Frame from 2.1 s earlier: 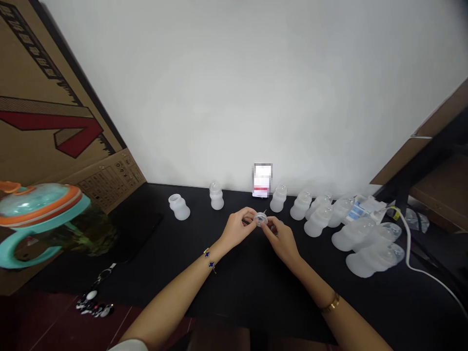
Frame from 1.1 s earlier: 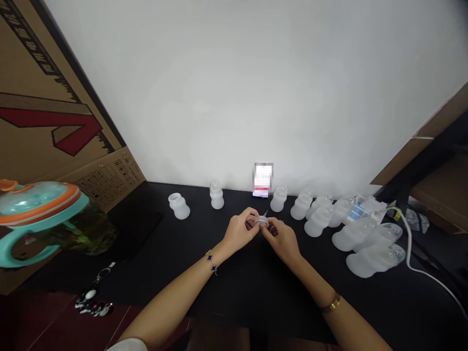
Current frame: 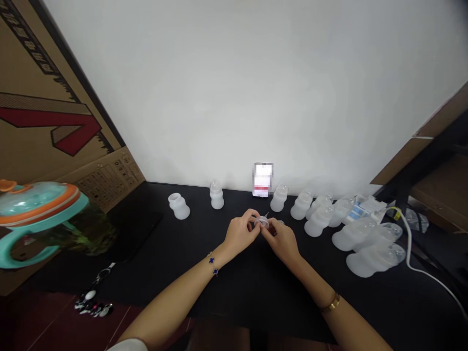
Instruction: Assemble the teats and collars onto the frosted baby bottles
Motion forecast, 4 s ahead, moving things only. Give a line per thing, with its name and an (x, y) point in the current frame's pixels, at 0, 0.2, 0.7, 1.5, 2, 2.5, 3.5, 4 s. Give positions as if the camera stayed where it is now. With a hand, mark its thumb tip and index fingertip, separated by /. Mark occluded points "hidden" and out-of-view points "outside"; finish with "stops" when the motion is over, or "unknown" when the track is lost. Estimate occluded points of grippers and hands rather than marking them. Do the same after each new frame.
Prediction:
right hand: (261, 224)/(265, 231) (261, 224)/(266, 232) (261, 224)/(266, 233) (260, 226)/(260, 225) (262, 223)/(261, 221) (261, 224)/(261, 223) stops

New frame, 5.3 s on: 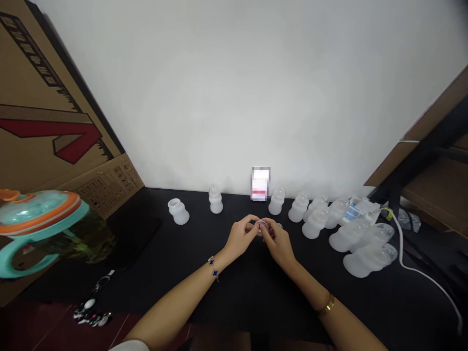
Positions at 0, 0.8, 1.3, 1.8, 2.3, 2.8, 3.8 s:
left hand: (260, 225)/(262, 223) (261, 226)/(261, 227) (261, 226)/(260, 227) (259, 221)/(256, 223) (261, 223)/(262, 219) (261, 224)/(261, 220) (259, 224)/(259, 209)

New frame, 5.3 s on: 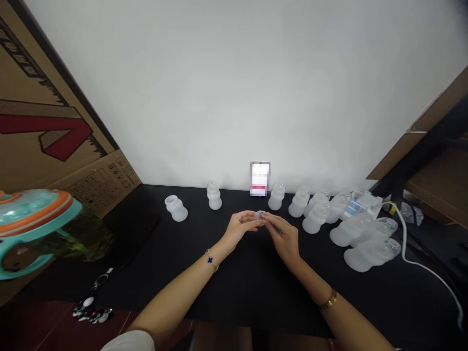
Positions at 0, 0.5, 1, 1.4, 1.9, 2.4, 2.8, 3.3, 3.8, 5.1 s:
right hand: (265, 221)/(261, 216) (267, 220)/(262, 216) (267, 220)/(263, 216) (268, 220)/(263, 217) (269, 221)/(265, 217) (269, 221)/(266, 217) (269, 221)/(266, 216) (270, 221)/(267, 216) (271, 220)/(268, 217) (261, 223)/(262, 226)

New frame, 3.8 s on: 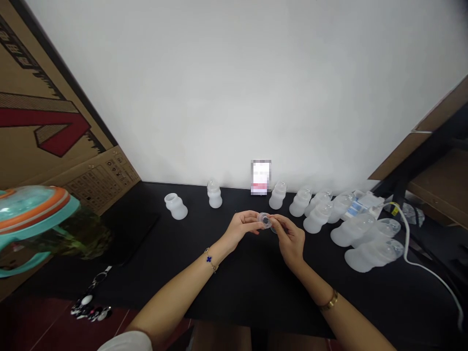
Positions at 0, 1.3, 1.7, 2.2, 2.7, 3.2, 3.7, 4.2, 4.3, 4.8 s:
left hand: (265, 223)/(265, 219) (260, 214)/(259, 216) (258, 213)/(257, 219) (261, 214)/(259, 223) (263, 219)/(263, 218) (260, 217)/(261, 215) (265, 222)/(264, 215) stops
right hand: (273, 220)/(269, 217) (263, 222)/(263, 226) (262, 223)/(263, 223) (262, 225)/(259, 222) (265, 220)/(265, 217) stops

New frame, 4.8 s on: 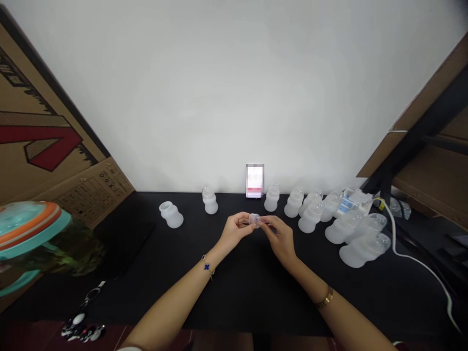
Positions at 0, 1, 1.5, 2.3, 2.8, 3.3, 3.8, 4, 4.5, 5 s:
bottle collar with clear teat: (254, 220) (254, 221) (254, 222) (257, 222) (257, 222) (254, 220) (248, 215) (248, 214) (247, 215) (257, 222)
clear dome bottle cap: (273, 228) (273, 228) (273, 228) (273, 228) (273, 228) (273, 228) (273, 228) (273, 227) (273, 225) (261, 223)
left hand: (259, 225)/(256, 222) (253, 216)/(256, 219) (256, 221)/(258, 220) (260, 225)/(258, 221) (262, 230)/(259, 220) (258, 223)/(252, 219) (248, 211)/(247, 213) (248, 211)/(246, 212) (253, 221)/(248, 210) (258, 222)/(258, 218)
right hand: (260, 222)/(257, 220) (259, 224)/(255, 221) (259, 224)/(258, 224) (262, 218)/(264, 228) (262, 219)/(267, 231) (273, 211)/(272, 217) (269, 225)/(269, 212) (269, 230)/(267, 216) (268, 227)/(266, 217) (259, 226)/(256, 215)

